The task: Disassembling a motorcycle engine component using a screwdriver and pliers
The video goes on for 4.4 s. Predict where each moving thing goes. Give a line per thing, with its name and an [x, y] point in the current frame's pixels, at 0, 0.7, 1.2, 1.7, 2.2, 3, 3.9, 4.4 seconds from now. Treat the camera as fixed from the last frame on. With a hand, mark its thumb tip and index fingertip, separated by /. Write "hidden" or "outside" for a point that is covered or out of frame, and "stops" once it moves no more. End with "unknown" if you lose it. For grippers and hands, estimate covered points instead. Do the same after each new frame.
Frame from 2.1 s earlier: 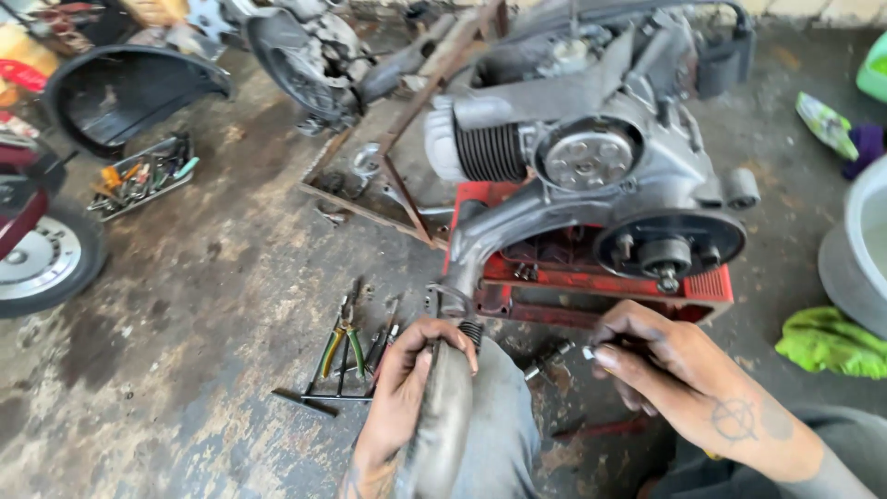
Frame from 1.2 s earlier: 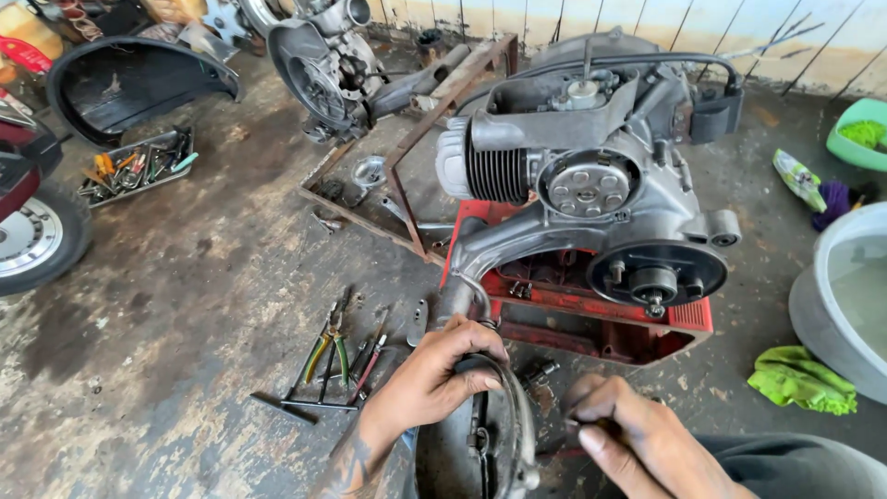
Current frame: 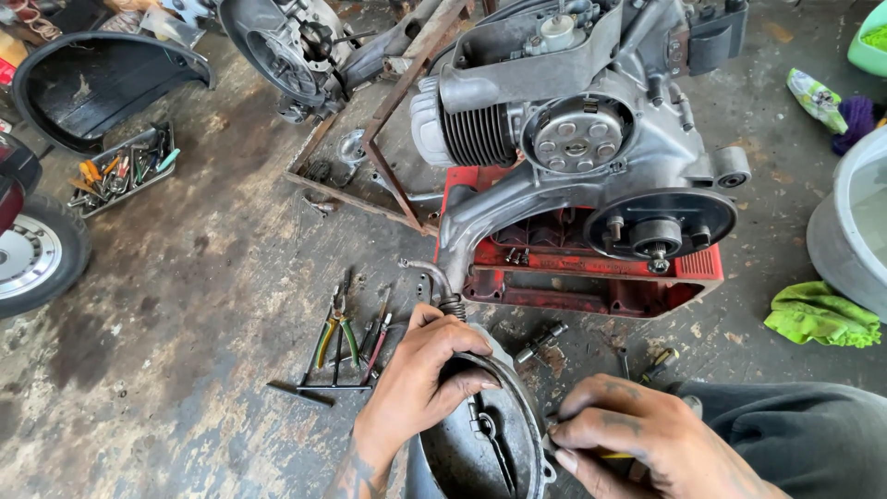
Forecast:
round metal clutch cover: [480, 430] [478, 411] [464, 369] [466, 380] [466, 381] [414, 362] [485, 251] [650, 172]
yellow utility knife: [614, 452] [609, 413] [584, 356] [585, 359] [570, 356] hidden [686, 319] [845, 318]
left hand: [499, 391]/[486, 357] [496, 349]/[481, 327] [498, 314]/[500, 288] [495, 328]/[496, 293] [501, 343]/[502, 298] [456, 433]/[465, 387] [473, 319]/[500, 275] [618, 206]/[661, 161]
right hand: [567, 458]/[566, 450] [561, 416]/[564, 416] [548, 365]/[549, 357] [545, 372]/[541, 365] [533, 368]/[534, 358] [504, 401]/[504, 396] [707, 287]/[694, 269] [867, 283]/[838, 261]

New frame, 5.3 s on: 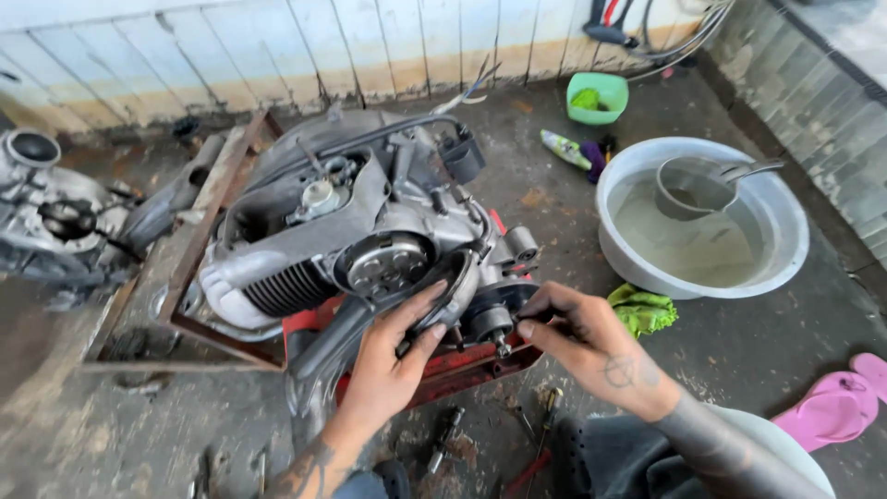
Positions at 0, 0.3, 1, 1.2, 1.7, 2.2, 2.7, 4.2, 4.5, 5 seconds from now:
round metal clutch cover: [446, 295] [442, 299] [447, 278] [443, 277] [444, 287] [449, 283] stops
yellow utility knife: [560, 326] [554, 292] [529, 287] [522, 286] [505, 282] [501, 279] [493, 285] [503, 289] [494, 318] [489, 330]
left hand: [438, 334]/[444, 289] [441, 333]/[443, 297] [456, 319]/[439, 296] [456, 317]/[438, 298] [458, 320]/[439, 305] [458, 317]/[441, 302] stops
right hand: [526, 333]/[521, 332] [520, 298]/[519, 293] [484, 284]/[480, 289] [478, 288]/[481, 283] [487, 289]/[488, 282] [482, 284]/[486, 277] [479, 295]/[480, 285] [499, 304]/[490, 285] [487, 333]/[480, 309] [472, 345]/[474, 317]

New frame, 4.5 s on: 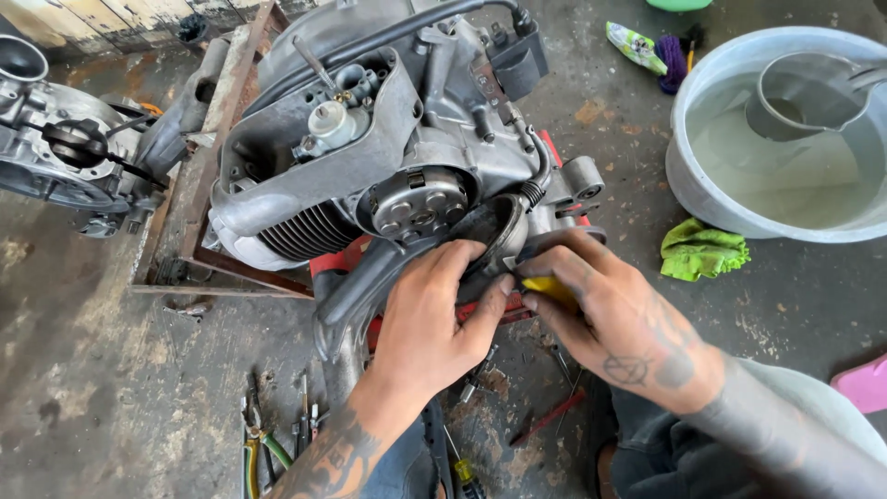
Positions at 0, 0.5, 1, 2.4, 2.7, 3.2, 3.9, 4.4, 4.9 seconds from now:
round metal clutch cover: [491, 236] [488, 235] [483, 238] [481, 242] [481, 246] [480, 241] [481, 242] [476, 244] [474, 248]
yellow utility knife: [547, 288] [539, 302] [537, 304] [533, 304] [523, 299] [512, 289] [514, 291] [511, 284] [507, 296]
left hand: [500, 289]/[483, 257] [497, 281]/[480, 263] [494, 280]/[477, 258] [487, 297]/[473, 267] [483, 295]/[474, 269] [477, 294]/[473, 270] [491, 280]/[471, 279] [491, 275]/[466, 281] [479, 297]/[461, 279]
right hand: [538, 306]/[530, 277] [517, 319]/[522, 286] [539, 335]/[522, 284] [544, 329]/[522, 290] [538, 317]/[512, 286] [530, 316]/[517, 281] [530, 319]/[517, 284] [525, 314]/[516, 276] [522, 327]/[512, 291]

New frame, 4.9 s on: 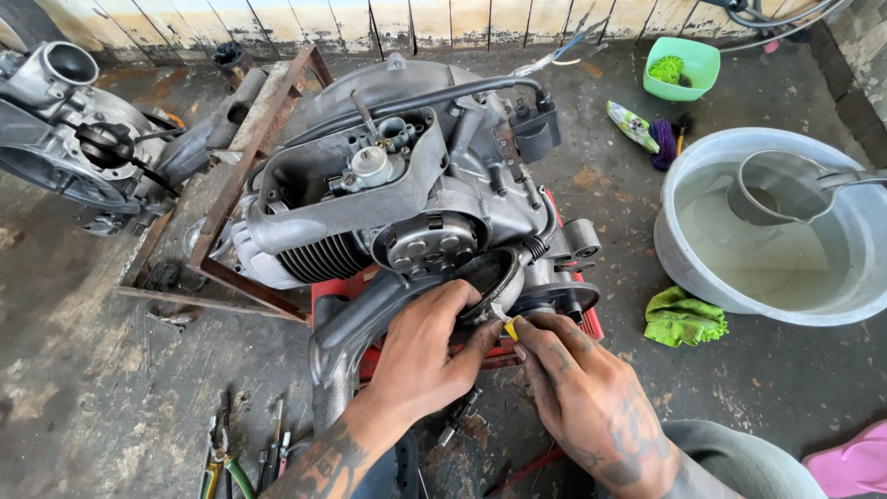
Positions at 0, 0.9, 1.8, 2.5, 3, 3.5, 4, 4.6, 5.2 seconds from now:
yellow utility knife: [514, 331] [505, 329] [506, 325] [519, 315] [517, 310] [534, 333] [551, 339] [567, 305] [570, 272]
left hand: [489, 329]/[474, 309] [487, 321]/[473, 306] [482, 323]/[469, 317] [481, 330]/[464, 317] [482, 329]/[465, 318] [481, 321]/[477, 306] [498, 315]/[496, 297] [503, 323]/[494, 307] [508, 329]/[498, 301]
right hand: [525, 362]/[519, 327] [520, 361]/[514, 325] [519, 352]/[513, 318] [533, 337]/[527, 309] [535, 339]/[524, 304] [517, 346]/[521, 321] [538, 360]/[539, 324] [571, 296]/[550, 287] [542, 275]/[544, 273]

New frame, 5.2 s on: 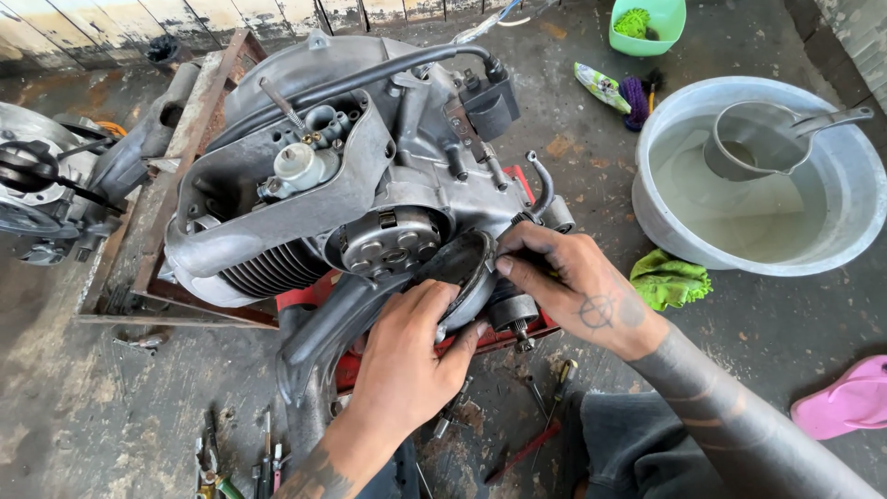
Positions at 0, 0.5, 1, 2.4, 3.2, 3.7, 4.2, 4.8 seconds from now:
right hand: [505, 270]/[507, 267] [497, 286]/[507, 280] [506, 276]/[513, 270] [504, 281]/[514, 273] [503, 282]/[511, 277] [505, 281]/[506, 272] [497, 293]/[507, 293] [512, 269]/[519, 267]

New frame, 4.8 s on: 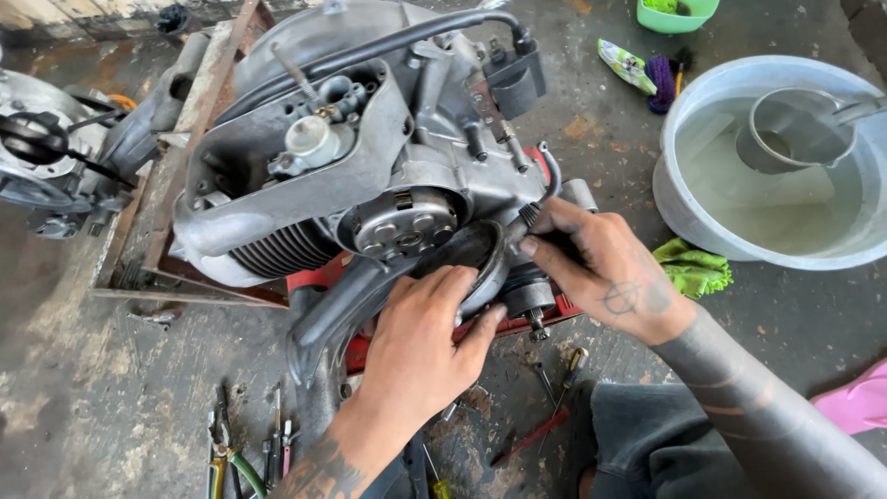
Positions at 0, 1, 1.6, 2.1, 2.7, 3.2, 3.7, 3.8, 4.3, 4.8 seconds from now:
yellow utility knife: hidden [540, 266] [544, 270] [546, 272] [548, 273] [548, 262] [565, 255] [563, 252] [574, 253] [577, 255]
left hand: [495, 315]/[478, 293] [489, 318]/[474, 294] [490, 315]/[473, 293] [492, 315]/[471, 295] [451, 341]/[460, 284] [437, 342]/[458, 262] [442, 336]/[465, 261] [447, 332]/[465, 259] [477, 322]/[480, 269] [479, 322]/[483, 270]
right hand: [531, 253]/[539, 251] [513, 269]/[524, 261] [512, 267]/[526, 264] [514, 271]/[528, 262] [516, 271]/[523, 260] [516, 266]/[526, 258] [532, 261]/[527, 250] [526, 257]/[535, 252] [531, 247]/[540, 251] [529, 247]/[539, 254]

